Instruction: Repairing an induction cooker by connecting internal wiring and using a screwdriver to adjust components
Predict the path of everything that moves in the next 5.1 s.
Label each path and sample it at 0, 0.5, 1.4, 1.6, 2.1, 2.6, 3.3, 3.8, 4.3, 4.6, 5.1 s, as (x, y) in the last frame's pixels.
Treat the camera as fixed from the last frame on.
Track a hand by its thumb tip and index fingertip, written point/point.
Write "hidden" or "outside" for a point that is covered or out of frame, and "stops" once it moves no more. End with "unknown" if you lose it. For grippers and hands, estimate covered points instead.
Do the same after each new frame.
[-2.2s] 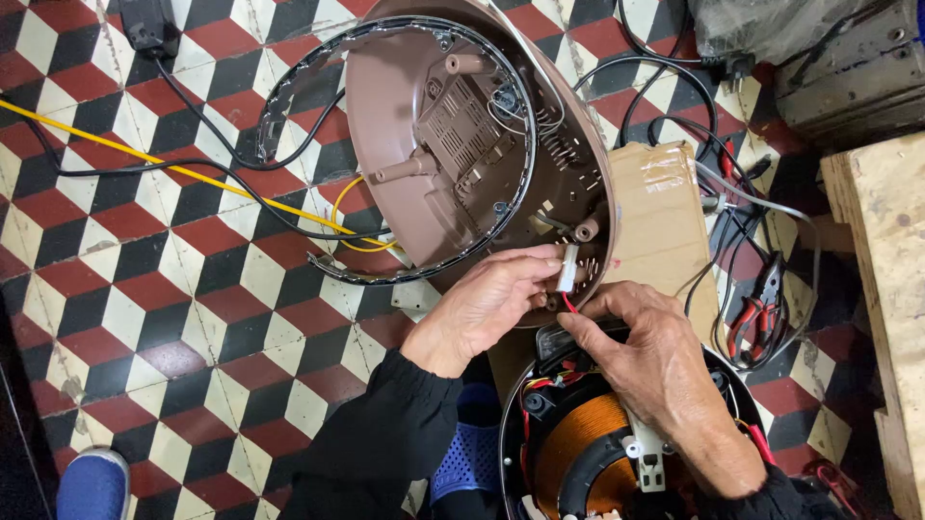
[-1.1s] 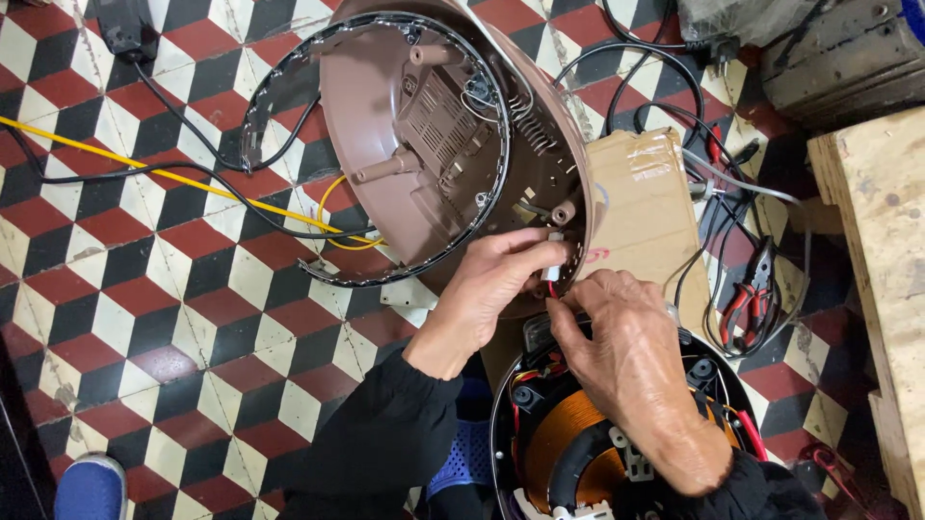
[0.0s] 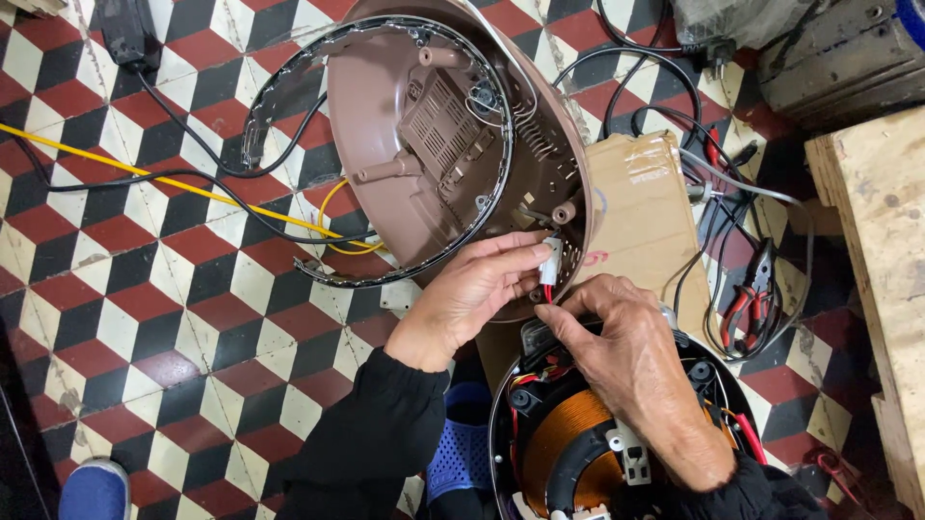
brown plastic cooker cover: (457, 144) (462, 144) (480, 155) (476, 159) (473, 170) (468, 162) stops
curved chrome trim ring: (382, 149) (382, 149) (398, 127) (388, 132) (383, 141) (372, 136) (368, 130) (373, 126) stops
left hand: (532, 254)/(551, 242) (539, 253)/(554, 244) (529, 260)/(542, 238) (537, 284)/(562, 238) (533, 286)/(554, 260) (540, 273)/(568, 257) (543, 276)/(562, 266) (526, 270)/(561, 262) (547, 279)/(560, 265) stops
right hand: (546, 317)/(567, 333) (548, 316)/(563, 325) (566, 281)/(580, 283) (558, 280)/(585, 288) (583, 280)/(581, 286) (578, 278)/(579, 284) (589, 277)/(577, 271) stops

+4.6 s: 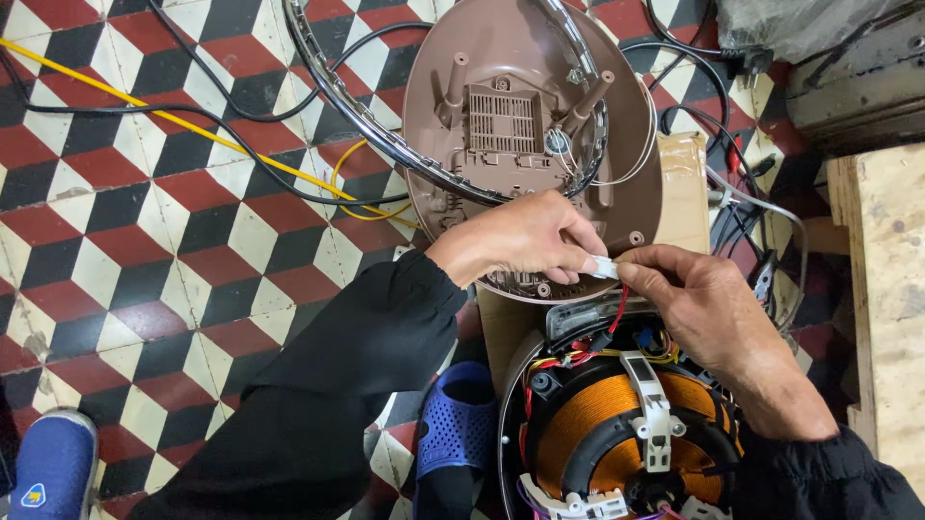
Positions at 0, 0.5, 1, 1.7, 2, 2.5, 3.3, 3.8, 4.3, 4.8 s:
curved chrome trim ring: (451, 87) (451, 87) (451, 87) (451, 87) (451, 87) (451, 87) (456, 93) (462, 103) stops
left hand: (587, 271)/(602, 264) (594, 273)/(603, 261) (586, 269)/(602, 262) (585, 271)/(603, 260) (591, 270)/(601, 261) (582, 273)/(599, 261) (577, 272)/(592, 273) (570, 282)/(587, 257) (584, 281)/(593, 256) (578, 263)/(590, 244)
right hand: (629, 275)/(619, 275) (631, 274)/(622, 274) (625, 277)/(624, 273) (623, 276)/(616, 276) (623, 274)/(616, 276) (620, 276)/(614, 279) (621, 279)/(609, 284) (616, 281)/(622, 271) stops

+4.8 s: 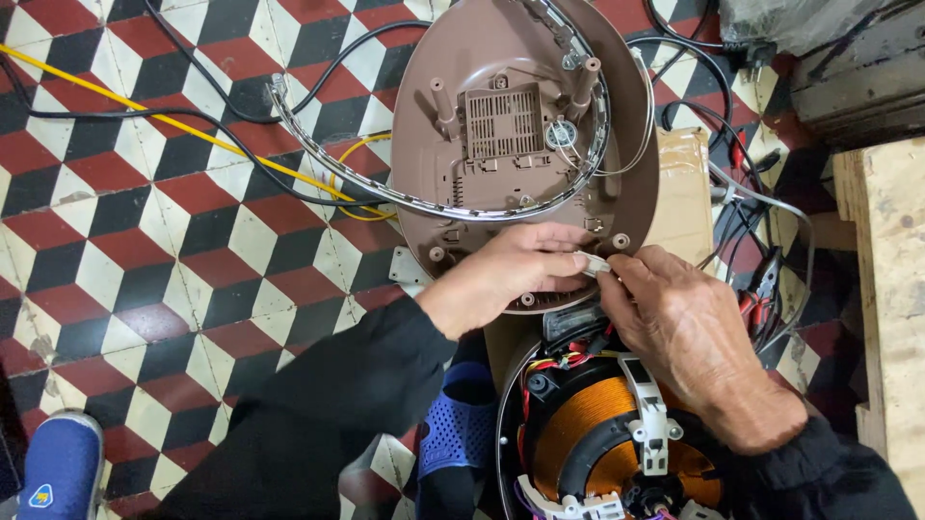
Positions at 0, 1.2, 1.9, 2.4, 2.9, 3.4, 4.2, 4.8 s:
brown plastic cooker cover: (523, 144) (524, 148) (525, 146) (523, 149) (522, 149) (520, 149) (558, 141) (558, 141)
white wire connector with red lead: (594, 264) (594, 269) (597, 268) (595, 272) (595, 272) (593, 266) (621, 256) (621, 256)
open induction cooker body with copper coil: (629, 429) (629, 429) (629, 429) (629, 429) (629, 429) (629, 429) (629, 429) (611, 450)
left hand: (576, 262)/(589, 241) (579, 291)/(579, 266) (580, 290)/(577, 266) (576, 289)/(579, 262) (576, 289)/(578, 260) (571, 283)/(574, 255) (707, 476)/(647, 480) outside
right hand: (609, 283)/(613, 273) (606, 292)/(611, 279) (604, 290)/(614, 272) (604, 293)/(611, 278) (607, 293)/(611, 275) (610, 291)/(613, 272) outside outside

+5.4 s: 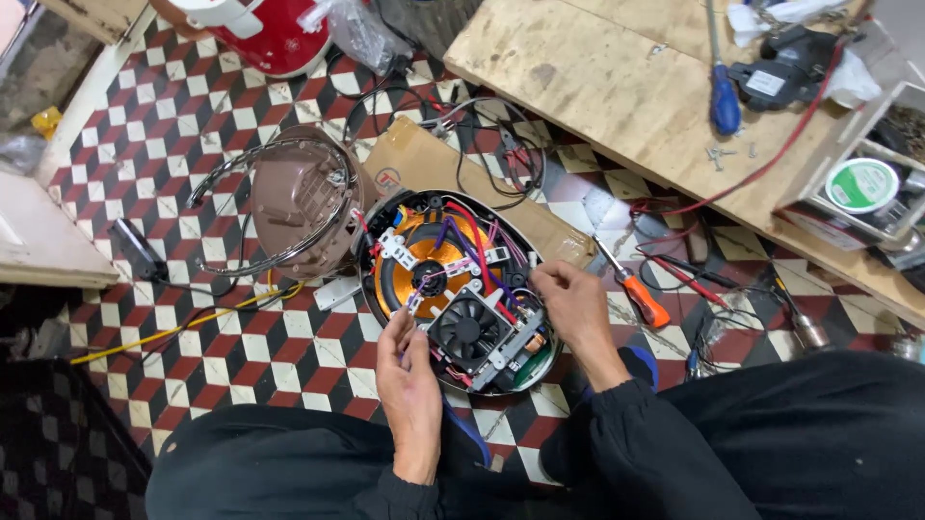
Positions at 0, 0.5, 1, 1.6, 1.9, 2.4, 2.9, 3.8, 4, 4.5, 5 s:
open induction cooker body with copper coil: (455, 292) (446, 289) (463, 285) (476, 282) (476, 278) (478, 276) (478, 276) (460, 276) (465, 268) (464, 288) (465, 265)
left hand: (422, 336)/(407, 310) (381, 354)/(371, 349) (375, 308)/(373, 296) (394, 288)/(388, 289) (391, 288)/(388, 286) (388, 290)/(387, 284) (393, 289)/(386, 284) (374, 299)/(363, 288) (371, 313)/(353, 303) (386, 340)/(423, 322) (408, 342)/(450, 319)
right hand: (538, 277)/(532, 279) (537, 268)/(531, 274) (563, 270)/(560, 272) (576, 266)/(571, 273) (576, 267)/(578, 272) (575, 270)/(577, 275) (573, 273)/(574, 278) (604, 295)/(594, 295) (602, 312)/(591, 321) (582, 322)/(549, 331) (596, 268)/(567, 269)

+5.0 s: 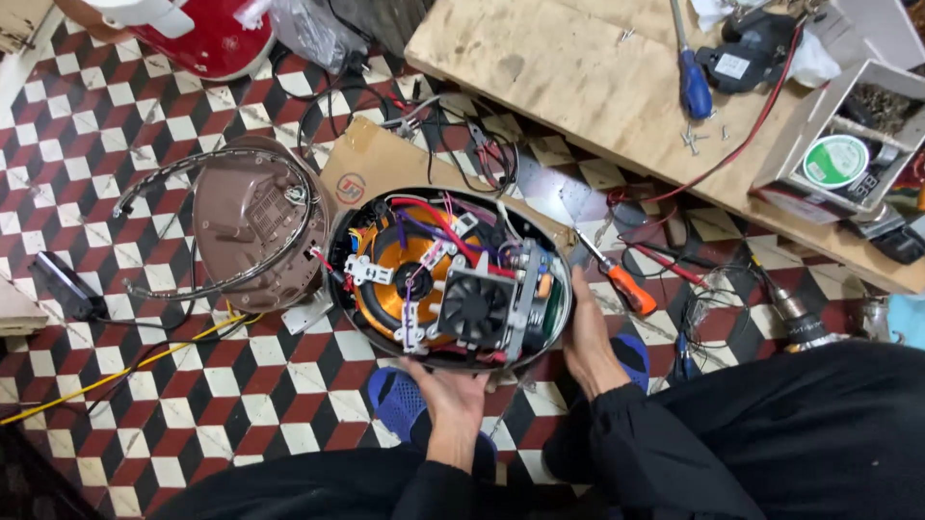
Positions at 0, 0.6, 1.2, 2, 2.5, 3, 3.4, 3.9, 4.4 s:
open induction cooker body with copper coil: (448, 279) (458, 266) (466, 257) (457, 266) stops
left hand: (396, 362)/(438, 333) (432, 347)/(466, 337) (458, 341)/(484, 333) (458, 351)/(485, 350) (456, 355)/(485, 357) (457, 351)/(478, 355) (456, 351)/(479, 355) (461, 348)/(483, 354) (467, 348)/(484, 352)
right hand: (580, 271)/(551, 273) (595, 292)/(593, 267) (576, 313)/(573, 278) (585, 289)/(583, 283) (588, 291)/(582, 285) (578, 299)/(572, 292) (575, 306)/(572, 304) (581, 306)/(575, 305) (586, 304)/(581, 302)

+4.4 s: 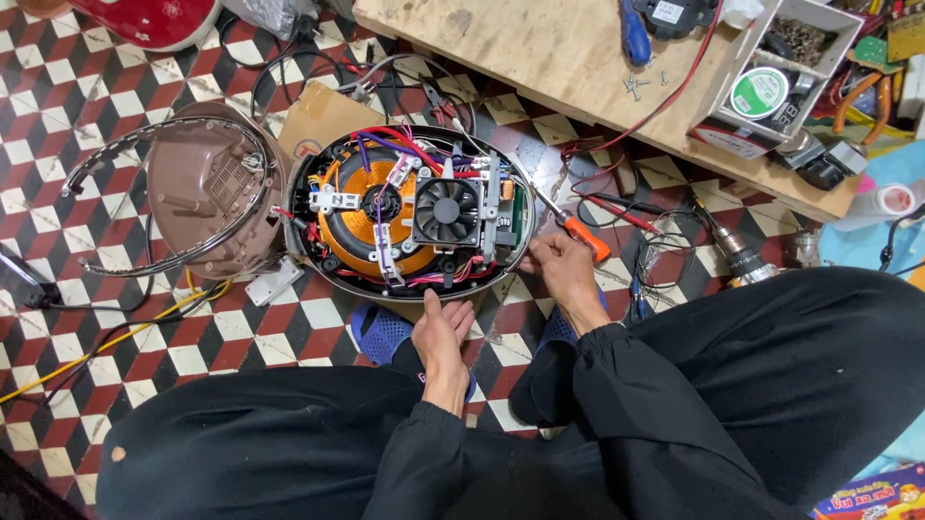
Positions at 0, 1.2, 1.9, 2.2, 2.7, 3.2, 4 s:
open induction cooker body with copper coil: (409, 214) (428, 200) (411, 206) (404, 207) (399, 200) (395, 196) (402, 207)
left hand: (425, 291)/(445, 299) (429, 282)/(443, 289) (430, 287)/(444, 294) (428, 287)/(444, 291) (426, 283)/(445, 284) (419, 280)/(440, 282) (426, 290)/(439, 295)
right hand: (535, 242)/(531, 242) (541, 234)/(541, 234) (533, 234)/(531, 234) (533, 235)/(530, 232) (531, 229)/(521, 227) (531, 223)/(526, 230) (542, 208)/(530, 215)

